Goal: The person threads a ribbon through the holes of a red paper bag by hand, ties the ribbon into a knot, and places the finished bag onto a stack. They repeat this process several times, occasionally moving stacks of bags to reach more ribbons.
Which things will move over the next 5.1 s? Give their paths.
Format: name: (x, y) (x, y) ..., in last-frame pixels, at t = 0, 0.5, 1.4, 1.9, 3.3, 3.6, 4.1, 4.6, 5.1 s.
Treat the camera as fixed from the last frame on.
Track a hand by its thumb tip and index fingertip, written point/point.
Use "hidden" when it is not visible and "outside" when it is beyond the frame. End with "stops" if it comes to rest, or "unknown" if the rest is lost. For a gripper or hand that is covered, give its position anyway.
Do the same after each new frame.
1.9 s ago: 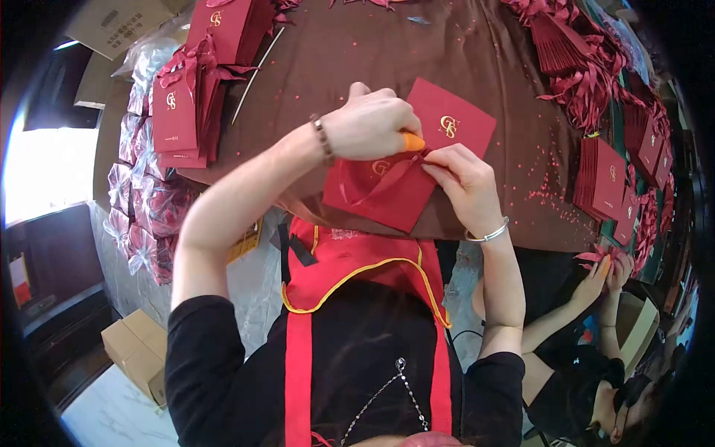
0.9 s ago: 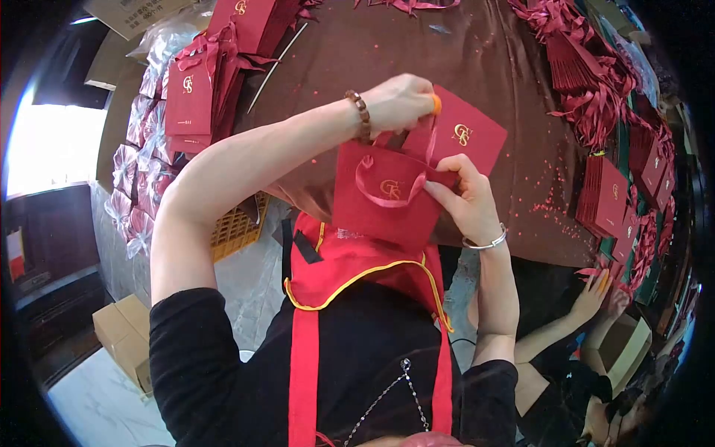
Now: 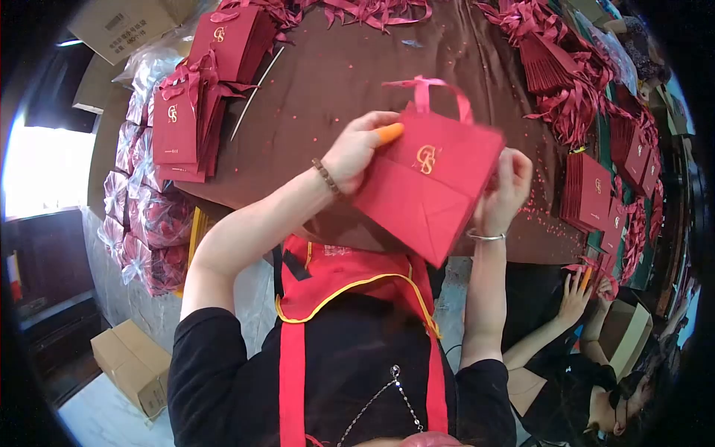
red paper bag with gold logo: (430, 181) (403, 180) (404, 181) (402, 180) (405, 185) stops
red satin ribbon: hidden hidden (369, 9) (362, 74) (348, 139) (347, 139) (367, 106) (364, 113) (363, 115)
left hand: (399, 125)/(405, 119) (367, 103)/(368, 97) (358, 49)/(365, 39) (313, 135)/(322, 121) (342, 126)/(344, 96) (345, 123)/(343, 112) (370, 135)/(375, 122) (387, 155)/(400, 145) (394, 153)/(400, 144)
right hand: (504, 154)/(506, 152) (416, 155)/(426, 133) (409, 161)/(416, 134) (409, 160)/(416, 131) (409, 156)/(416, 140) (410, 156)/(418, 138) (414, 156)/(418, 144) stops

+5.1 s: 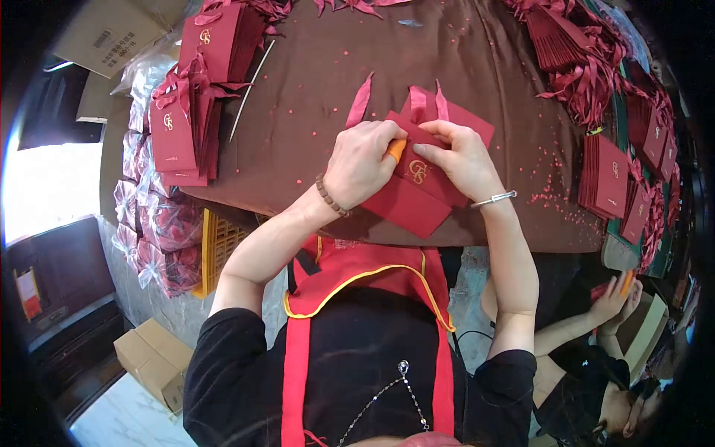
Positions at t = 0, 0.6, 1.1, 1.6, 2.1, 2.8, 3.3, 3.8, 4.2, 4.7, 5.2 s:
red paper bag with gold logo: (412, 179) (411, 183) (412, 184) (411, 187) (411, 191) (406, 197) (402, 198) (392, 202) stops
red satin ribbon: (359, 105) (360, 104) (362, 103) (363, 104) (361, 110) (360, 111) (357, 114) (363, 180) (336, 180) (341, 180) (340, 161)
left hand: (396, 144)/(402, 133) (400, 141)/(402, 133) (401, 139)/(402, 135) (403, 140)/(404, 136) (402, 156)/(404, 152) (399, 159)/(401, 153) (396, 170)/(404, 160) (386, 143)/(382, 136) (383, 170)/(380, 174) (395, 165)/(389, 164) (360, 71)/(348, 66)
right hand: (417, 149)/(417, 131) (416, 151)/(419, 132) (420, 152)/(420, 136) (417, 151)/(419, 136) (416, 155)/(416, 142) (416, 156)/(414, 144) (413, 156)/(408, 144) (402, 172)/(412, 154) (393, 187)/(400, 170) (400, 183)/(405, 171) (400, 176)/(403, 163)

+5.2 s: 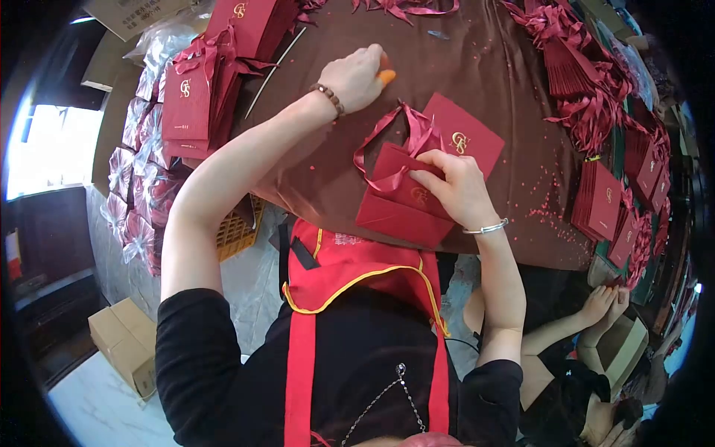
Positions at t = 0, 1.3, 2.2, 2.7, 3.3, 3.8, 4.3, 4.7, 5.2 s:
red paper bag with gold logo: (407, 198) (413, 203) (391, 191) (397, 200) (397, 200) (396, 190) (396, 191) (383, 184) (396, 200)
red satin ribbon: (361, 151) (408, 181) (368, 171) hidden hidden hidden hidden (393, 184) (402, 195)
left hand: (391, 70)/(378, 63) (411, 154)/(425, 143) (383, 112)/(387, 101) (413, 175)/(415, 168) (411, 174)/(416, 166) (421, 177)/(431, 166) (428, 167)/(430, 154) (427, 159)/(418, 153) (442, 142)/(433, 141)
right hand: (417, 173)/(421, 162) (420, 171)/(428, 156) (441, 178)/(446, 171) (434, 182)/(439, 169) (434, 179)/(441, 168) (441, 177)/(447, 166) (439, 182)/(444, 169) stops

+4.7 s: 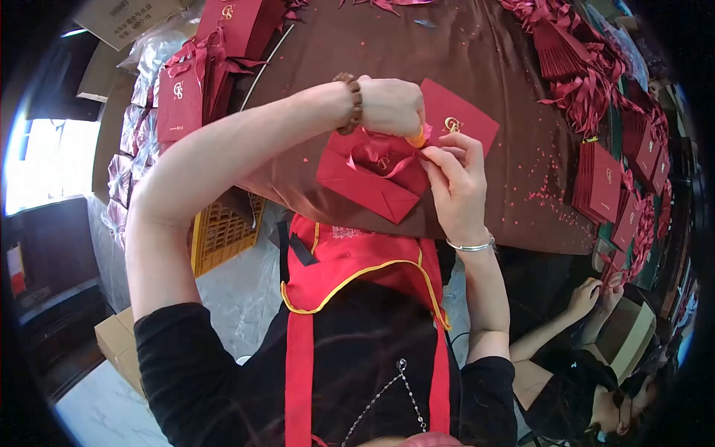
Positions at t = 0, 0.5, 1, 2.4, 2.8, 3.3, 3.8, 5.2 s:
red paper bag with gold logo: (375, 170) (390, 187) (395, 188) (378, 189) (359, 197) (374, 154) (286, 180) (183, 99)
red satin ribbon: (385, 170) (395, 181) (410, 179) (369, 203) (369, 165) (404, 122) (321, 148) hidden
left hand: (417, 142)/(409, 138) (433, 126)/(424, 126) (379, 166)/(405, 153) (409, 124)/(408, 127) (403, 63)/(401, 71) (356, 117)/(368, 108) (270, 155)/(286, 131) (202, 77)/(194, 61)
right hand: (426, 161)/(427, 151) (428, 167)/(432, 153) (437, 163)/(439, 154) (409, 174)/(413, 153) (398, 187)/(410, 156) (424, 153)/(437, 133) (359, 158)/(353, 153) (473, 135)/(469, 128)

